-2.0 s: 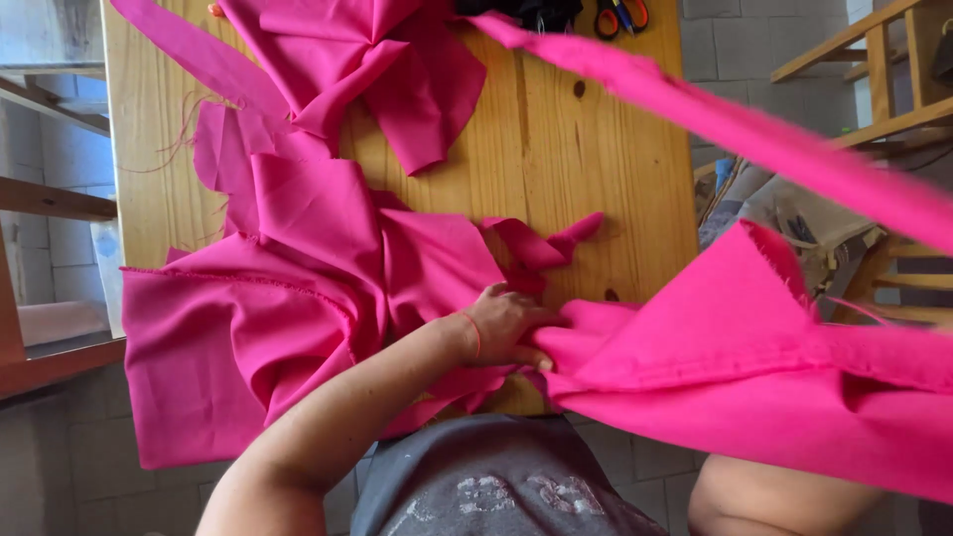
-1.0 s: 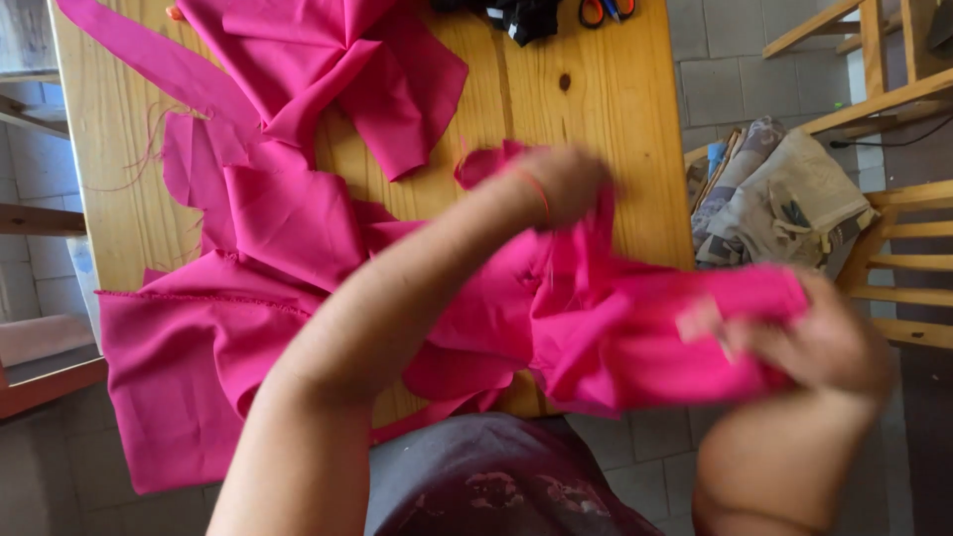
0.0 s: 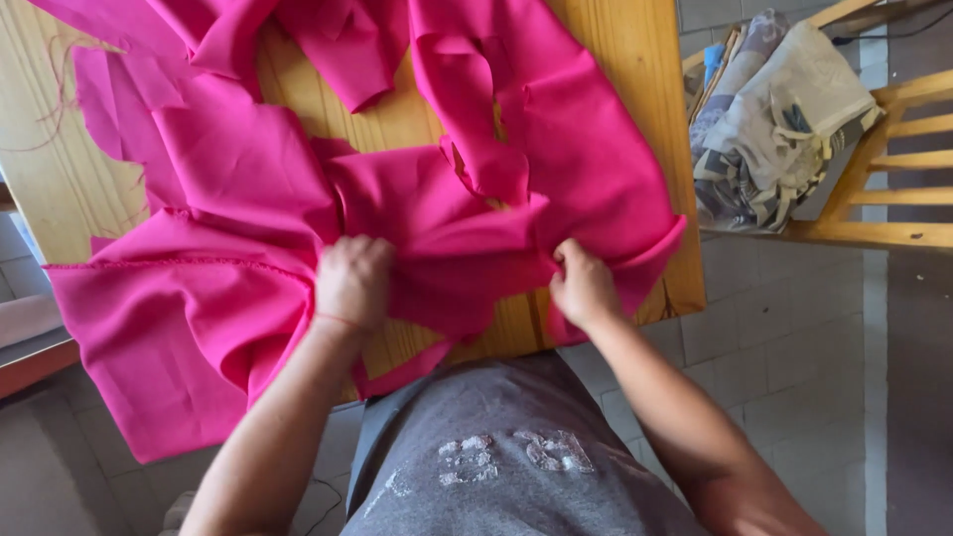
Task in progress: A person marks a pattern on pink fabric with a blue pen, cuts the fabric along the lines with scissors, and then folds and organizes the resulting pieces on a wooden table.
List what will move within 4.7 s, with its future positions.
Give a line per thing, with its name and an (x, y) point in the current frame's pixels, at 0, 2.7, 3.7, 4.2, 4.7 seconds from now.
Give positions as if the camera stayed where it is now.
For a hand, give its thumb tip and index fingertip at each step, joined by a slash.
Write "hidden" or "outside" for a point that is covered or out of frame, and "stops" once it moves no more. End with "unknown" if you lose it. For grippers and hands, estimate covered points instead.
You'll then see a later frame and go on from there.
large pink fabric piece: (439, 231) (427, 251) (350, 268) (301, 284) (439, 221)
left hand: (386, 260)/(386, 265) (125, 296)/(79, 289) outside outside unknown
right hand: (556, 277)/(561, 256) (758, 214)/(749, 192) (683, 251)/(674, 222) unknown

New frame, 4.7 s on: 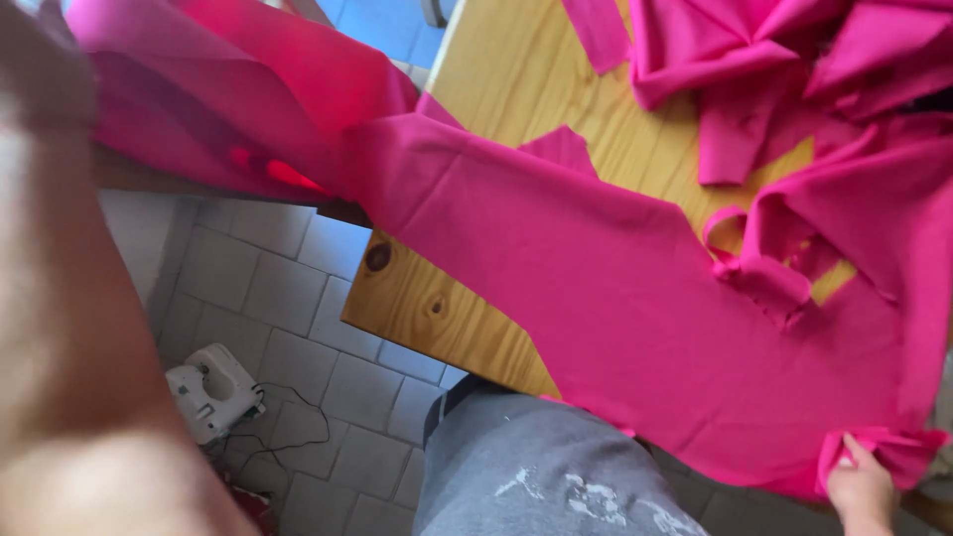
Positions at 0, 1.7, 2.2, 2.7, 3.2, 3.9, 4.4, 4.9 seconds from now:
large pink fabric piece: (610, 283) (943, 324) (661, 331) (619, 342) (653, 340) (734, 343) (664, 342) (677, 349)
right hand: (862, 466)/(867, 434) outside (850, 493)/(850, 493) (863, 501)/(858, 507) (821, 259)/(873, 246) (813, 308)/(827, 316) (831, 290)/(847, 283) (912, 262)/(952, 247)

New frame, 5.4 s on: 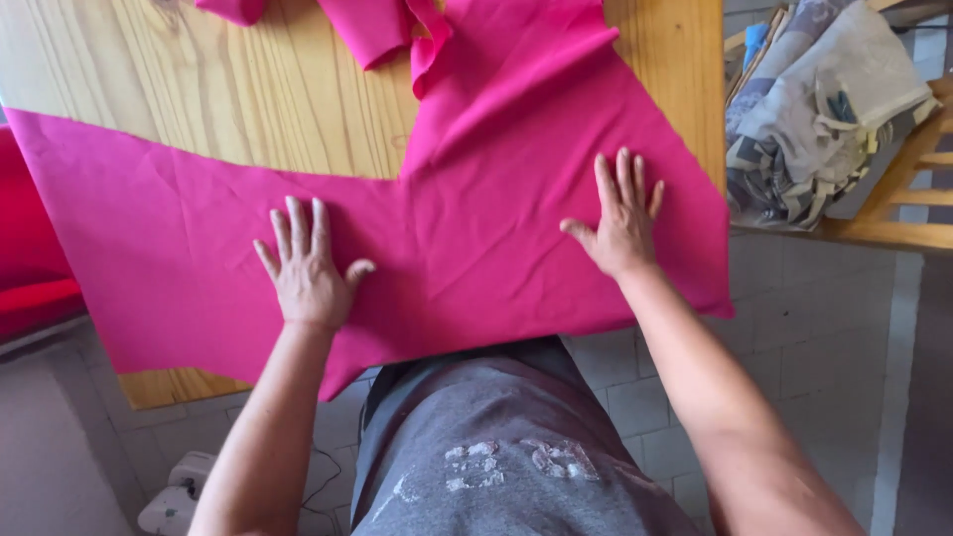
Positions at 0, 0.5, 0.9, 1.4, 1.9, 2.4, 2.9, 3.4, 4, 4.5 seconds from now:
large pink fabric piece: (447, 231) (444, 224) (459, 230) (464, 228) (444, 193) (438, 216) (436, 221) (446, 238) (451, 208) (446, 210)
left hand: (373, 265)/(320, 202) (352, 261)/(284, 204) (317, 255)/(246, 205) (331, 254)/(254, 220) (251, 364)/(188, 363) (306, 368)/(305, 384) (305, 378)/(291, 387) (256, 343)/(222, 325) (279, 241)/(281, 219) (297, 235)/(266, 193)
right hand: (555, 228)/(599, 159) (593, 219)/(646, 162) (659, 242)/(713, 195) (659, 263)/(694, 200) (728, 255)/(705, 254) (733, 248)/(717, 253) (746, 268)/(755, 273) (738, 260)/(752, 247) (731, 204)/(730, 205) (735, 220)/(734, 210)

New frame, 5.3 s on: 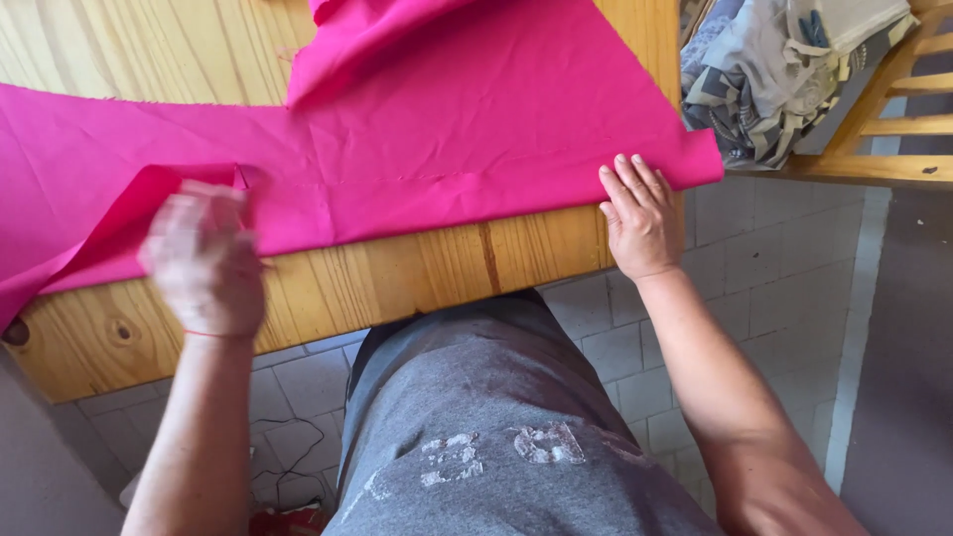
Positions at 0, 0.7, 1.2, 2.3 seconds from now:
left hand: (240, 215)/(243, 206) (329, 258)/(332, 256) (364, 296)/(331, 227) (366, 299)/(327, 222)
right hand: (599, 200)/(600, 167) (615, 206)/(608, 209) (612, 233)/(628, 213) (606, 229)/(661, 180)

